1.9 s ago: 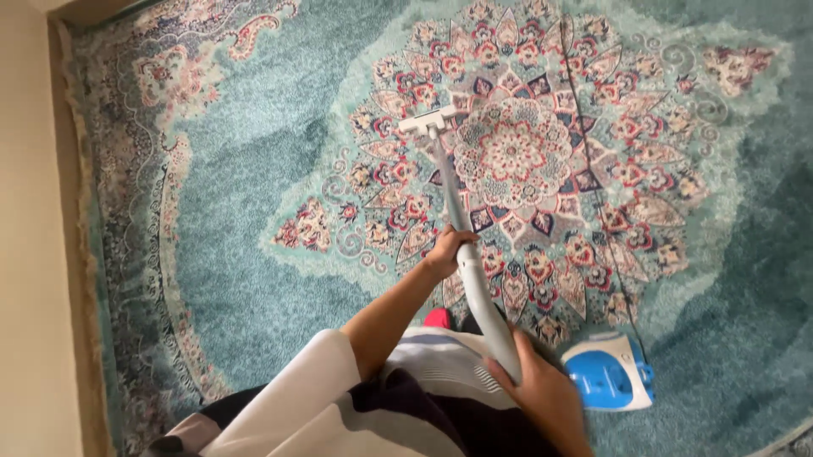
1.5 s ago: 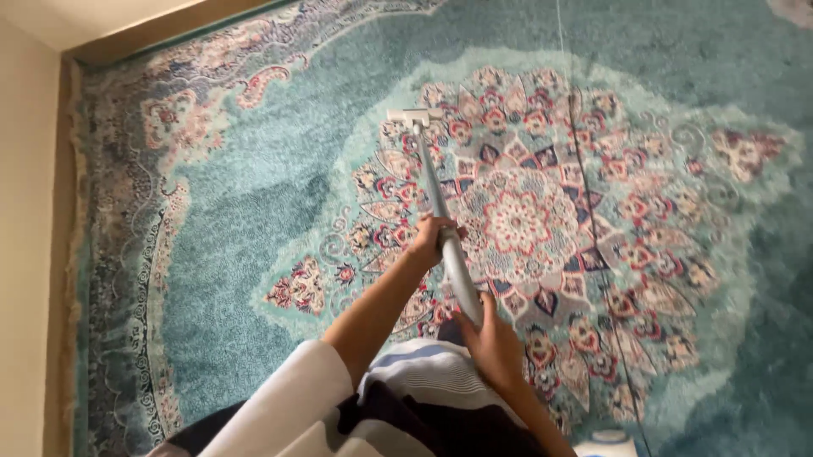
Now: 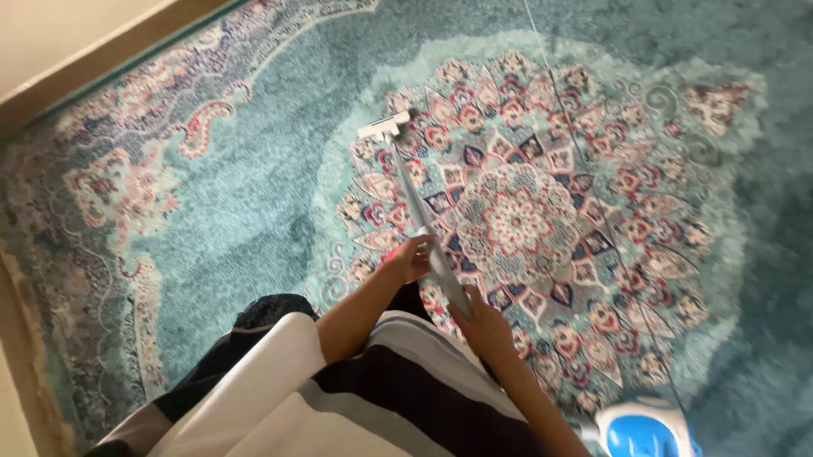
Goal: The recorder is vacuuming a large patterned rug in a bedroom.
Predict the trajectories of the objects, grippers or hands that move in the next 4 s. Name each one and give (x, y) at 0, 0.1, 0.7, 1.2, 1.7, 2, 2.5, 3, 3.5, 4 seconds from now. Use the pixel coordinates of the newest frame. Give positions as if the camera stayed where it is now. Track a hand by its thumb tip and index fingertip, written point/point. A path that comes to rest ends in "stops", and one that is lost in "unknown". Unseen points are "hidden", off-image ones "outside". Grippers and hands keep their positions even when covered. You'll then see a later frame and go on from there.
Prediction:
grey vacuum wand with white floor head: (418, 216) (441, 238) (500, 287) (357, 159) (377, 207) (481, 280) (527, 315) (471, 256) (328, 209) (408, 245)
left hand: (432, 237)/(436, 249) (452, 249)/(458, 257) (538, 315)/(532, 315) (358, 166)/(373, 164) (403, 231)/(403, 234) (514, 301)/(508, 304) (556, 339)/(548, 350) (497, 270)/(489, 274) (344, 217)/(344, 222) (428, 258)/(422, 262)
right hand: (451, 308)/(466, 289) (488, 343)/(501, 319) outside/(616, 424) (395, 231)/(399, 189) (432, 300)/(427, 254) (612, 448)/(596, 386) outside (614, 418)/(608, 351) (378, 295)/(380, 266) (482, 358)/(483, 317)

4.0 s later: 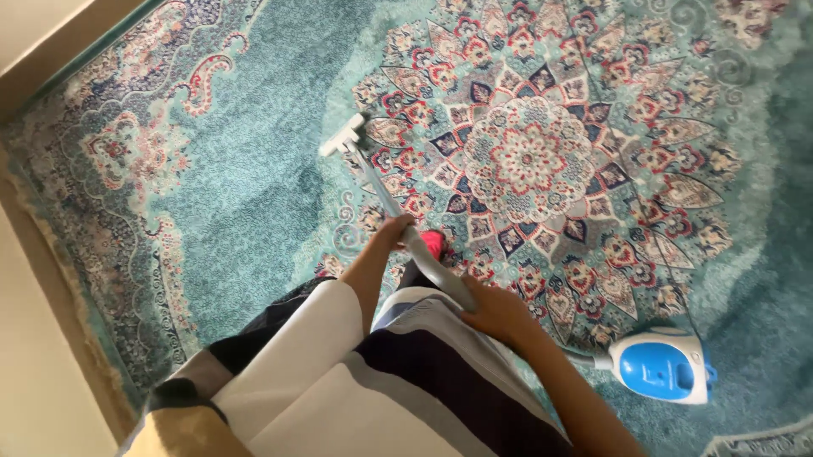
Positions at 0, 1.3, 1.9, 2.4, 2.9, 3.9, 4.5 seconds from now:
grey vacuum wand with white floor head: (391, 209) (533, 125) outside (575, 88) (627, 217) (434, 3) (446, 61)
left hand: (415, 222)/(410, 225) (525, 140)/(531, 148) (446, 35)/(449, 39) (496, 131)/(502, 135) (650, 241)/(640, 240) (429, 110)/(445, 107) (450, 136)/(458, 139)
right hand: (463, 314)/(464, 276) (562, 261)/(590, 211) (511, 49)/(525, 11) (612, 168)/(617, 135) (765, 390)/(767, 348) (462, 66)/(469, 31) (484, 122)/(487, 87)

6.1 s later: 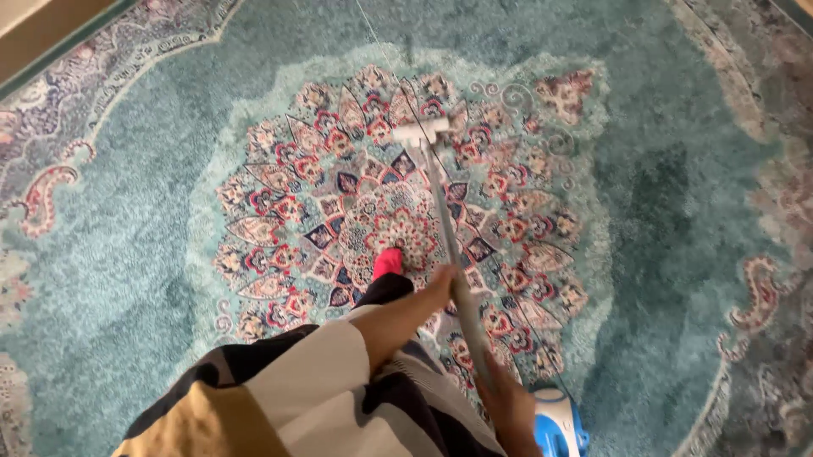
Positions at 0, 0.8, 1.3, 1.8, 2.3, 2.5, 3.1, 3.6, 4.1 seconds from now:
grey vacuum wand with white floor head: (450, 244) (409, 161) (460, 313) (433, 297) (369, 183) (347, 122) (420, 190) (520, 351) (500, 309)
left hand: (462, 271)/(465, 277) (385, 271)/(389, 269) (477, 317)/(485, 327) (459, 301)/(461, 309) (362, 176)/(374, 186) (330, 182)/(333, 186) (398, 237)/(405, 238) (531, 374)/(528, 376) (509, 338)/(502, 327)
right hand: (473, 384)/(486, 351) (425, 233)/(432, 205) unknown

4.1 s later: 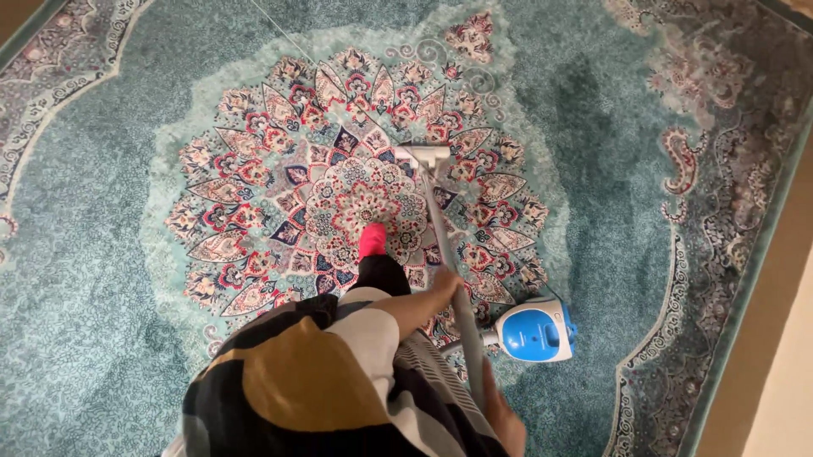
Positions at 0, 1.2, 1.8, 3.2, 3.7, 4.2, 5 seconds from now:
grey vacuum wand with white floor head: (448, 258) (424, 154) (418, 237) (334, 83) (368, 170) (393, 262) (515, 359)
left hand: (465, 280)/(456, 273) (372, 214)/(377, 212) (289, 360)/(289, 326) (284, 210)/(295, 208) (352, 237)/(354, 241) (418, 271)/(411, 278) (520, 378)/(518, 383)

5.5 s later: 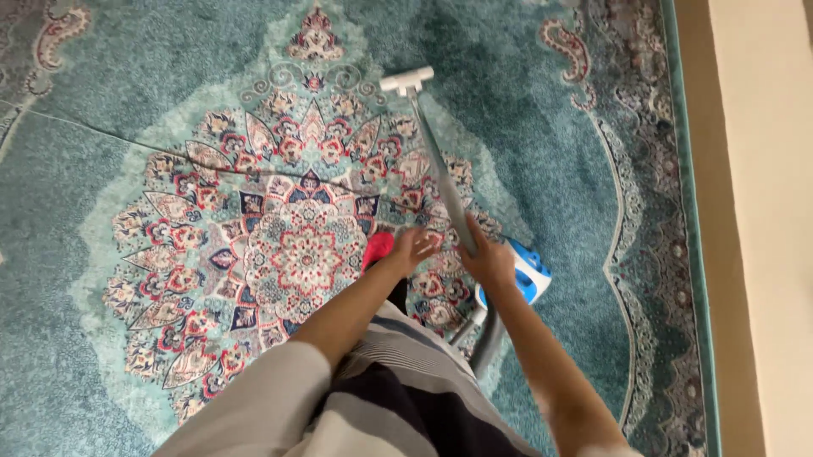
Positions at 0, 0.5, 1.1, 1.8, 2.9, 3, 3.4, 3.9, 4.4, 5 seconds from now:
grey vacuum wand with white floor head: (441, 171) (425, 101) (508, 312) (507, 283) (372, 32) (383, 58) (451, 193) (479, 264) (418, 179) (347, 55)
left hand: (420, 227)/(425, 232) (347, 245)/(353, 247) (498, 299)/(504, 323) (540, 307)/(536, 310) (335, 270)/(338, 272) (336, 262)/(339, 264) (403, 222)/(408, 224) (488, 263)/(491, 271) (442, 186)/(443, 190) (336, 201)/(343, 206)
right hand: (460, 246)/(471, 211) (458, 163)/(454, 125) outside/(584, 416) (593, 436)/(592, 391) (391, 113)/(384, 69) (405, 144)/(398, 103) (494, 282)/(493, 239) (596, 404)/(588, 350) (502, 302)/(512, 260) (352, 102)/(367, 91)

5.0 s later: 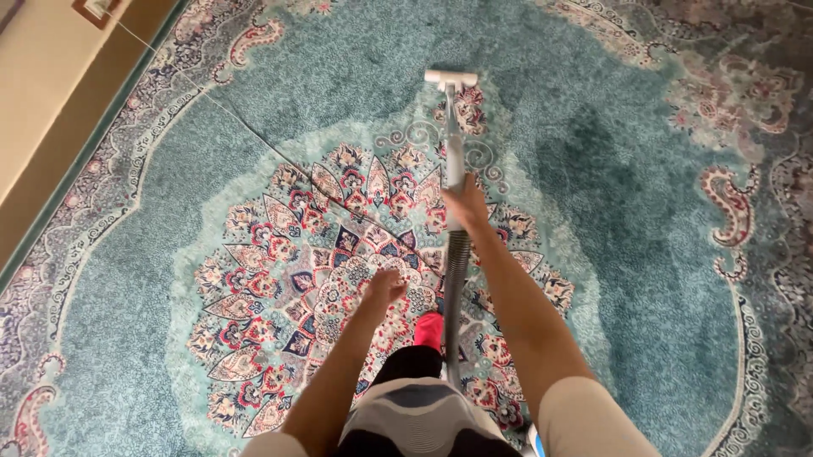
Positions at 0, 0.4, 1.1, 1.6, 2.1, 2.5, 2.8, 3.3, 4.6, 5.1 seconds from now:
grey vacuum wand with white floor head: (453, 146) (456, 184) (486, 363) (458, 310) (387, 209) (391, 200) (419, 254) (468, 352) (347, 252) (458, 327)
left hand: (394, 270)/(400, 274) (407, 284)/(411, 285) (487, 346)/(497, 358) (465, 316)/(472, 315) (388, 222)/(398, 224) (401, 235)/(409, 242) (433, 279)/(441, 293) (491, 355)/(495, 357) (381, 281)/(375, 275) (513, 357)/(515, 360)
right hand: (442, 190)/(460, 181) (457, 237)/(459, 227) outside (491, 448)/(509, 418) (392, 287)/(411, 273) (394, 276)/(416, 265) (439, 346)/(457, 322) outside (390, 333)/(400, 306) (536, 443)/(551, 415)

